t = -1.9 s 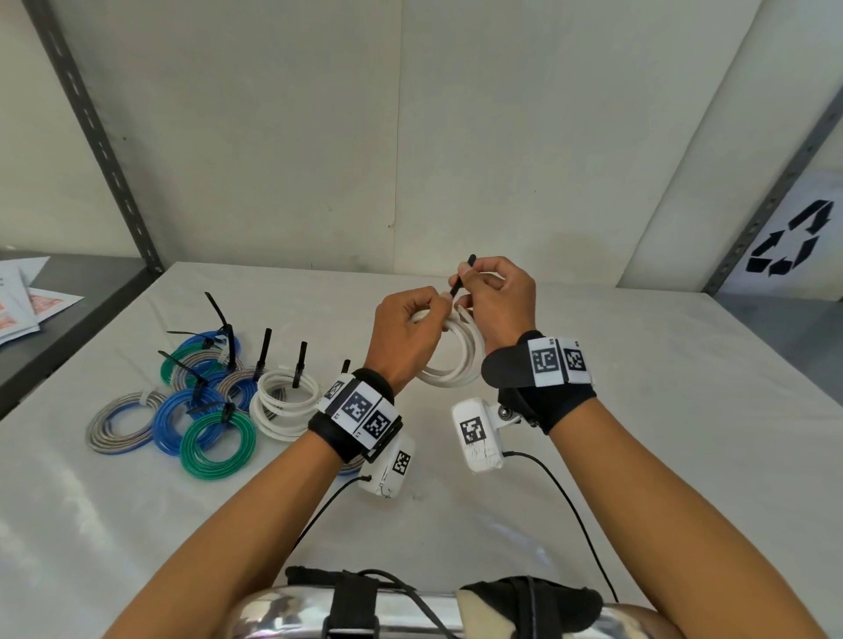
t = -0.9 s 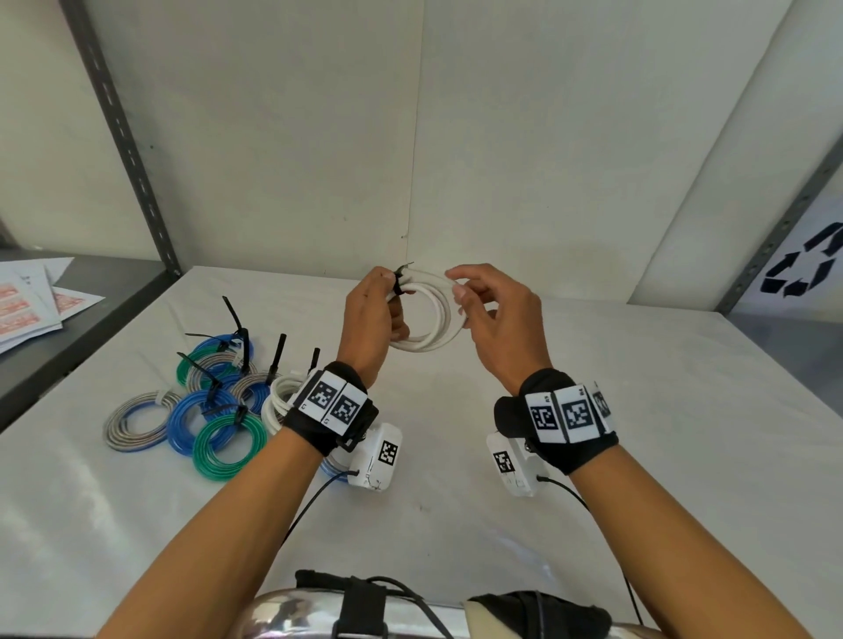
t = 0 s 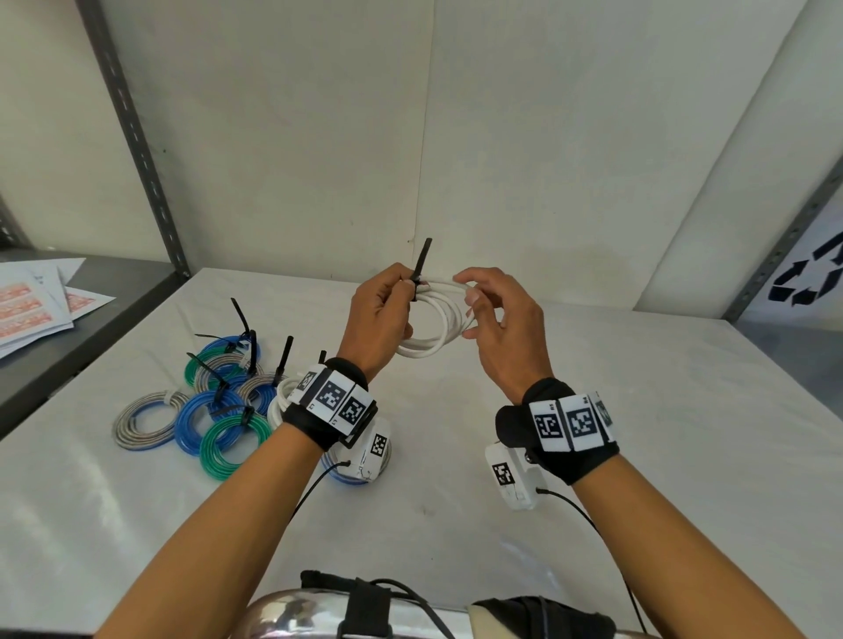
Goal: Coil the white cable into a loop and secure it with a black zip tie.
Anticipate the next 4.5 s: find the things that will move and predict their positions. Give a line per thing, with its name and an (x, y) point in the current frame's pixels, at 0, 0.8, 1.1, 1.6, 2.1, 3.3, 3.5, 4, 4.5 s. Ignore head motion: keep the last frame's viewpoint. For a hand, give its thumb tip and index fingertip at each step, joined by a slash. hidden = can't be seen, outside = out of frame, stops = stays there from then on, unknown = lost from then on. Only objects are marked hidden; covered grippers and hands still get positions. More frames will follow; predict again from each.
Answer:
white cable coil: (431, 318) (436, 360) (438, 359) (440, 358) (409, 316) (443, 329) (442, 330) (430, 323) (436, 325)
black zip tie: (420, 262) (429, 322) (425, 320) (427, 320) (393, 271) (438, 272) (425, 275) (418, 267) (435, 272)
left hand: (402, 284)/(413, 299) (426, 308)/(423, 335) (431, 304)/(435, 332) (431, 300)/(439, 331) (379, 274)/(386, 284) (416, 271)/(422, 300) (410, 271)/(415, 299) (407, 266)/(409, 292) (409, 273)/(422, 293)
right hand: (481, 288)/(461, 278) (443, 303)/(436, 307) (442, 302)/(428, 312) (444, 301)/(429, 309) (478, 280)/(458, 313) (448, 293)/(441, 279) (449, 294)/(442, 286) (453, 310)/(443, 291) (459, 294)/(449, 290)

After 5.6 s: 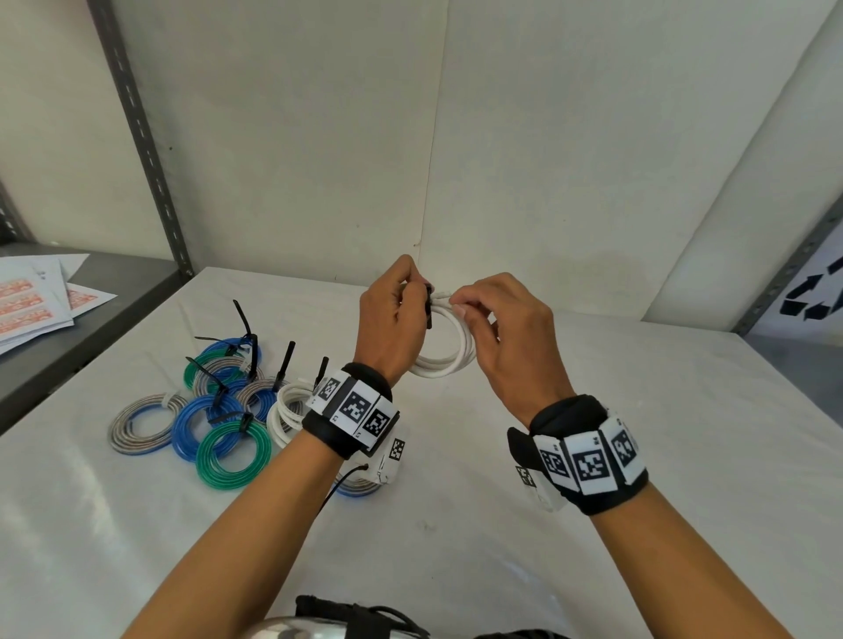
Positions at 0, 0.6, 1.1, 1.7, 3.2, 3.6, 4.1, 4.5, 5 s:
white cable coil: (440, 337) (430, 350) (436, 347) (452, 358) (451, 342) (443, 357) (423, 355) (413, 352) (438, 325)
black zip tie: (428, 304) (422, 339) (434, 324) (449, 308) (444, 294) (441, 319) (440, 315) (447, 317) (476, 303)
left hand: (412, 285)/(418, 301) (420, 290)/(413, 313) (418, 288)/(423, 308) (438, 306)/(445, 308) (430, 295)/(429, 318) (429, 303)/(432, 313) (422, 308)/(420, 315) (430, 298)/(433, 312) (443, 330)/(442, 309)
right hand: (466, 304)/(456, 300) (448, 321)/(426, 308) (455, 313)/(438, 305) (464, 315)/(459, 305) (472, 301)/(463, 292) (448, 295)/(446, 305) (454, 321)/(449, 314) (448, 324)/(448, 316) (457, 296)/(458, 300)

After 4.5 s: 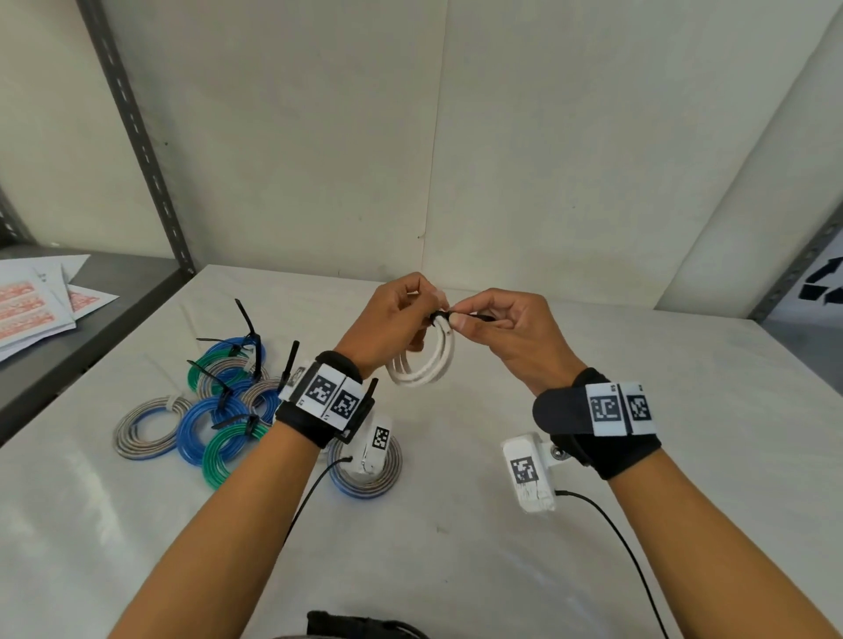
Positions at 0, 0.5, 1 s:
white cable coil: (421, 350) (447, 321) (422, 366)
black zip tie: (456, 314) (485, 298) (427, 323)
left hand: (438, 293)/(440, 308) (451, 326)/(449, 304) (409, 352)/(399, 346)
right hand: (457, 320)/(456, 312) (466, 291)/(467, 294) (433, 349)/(440, 342)

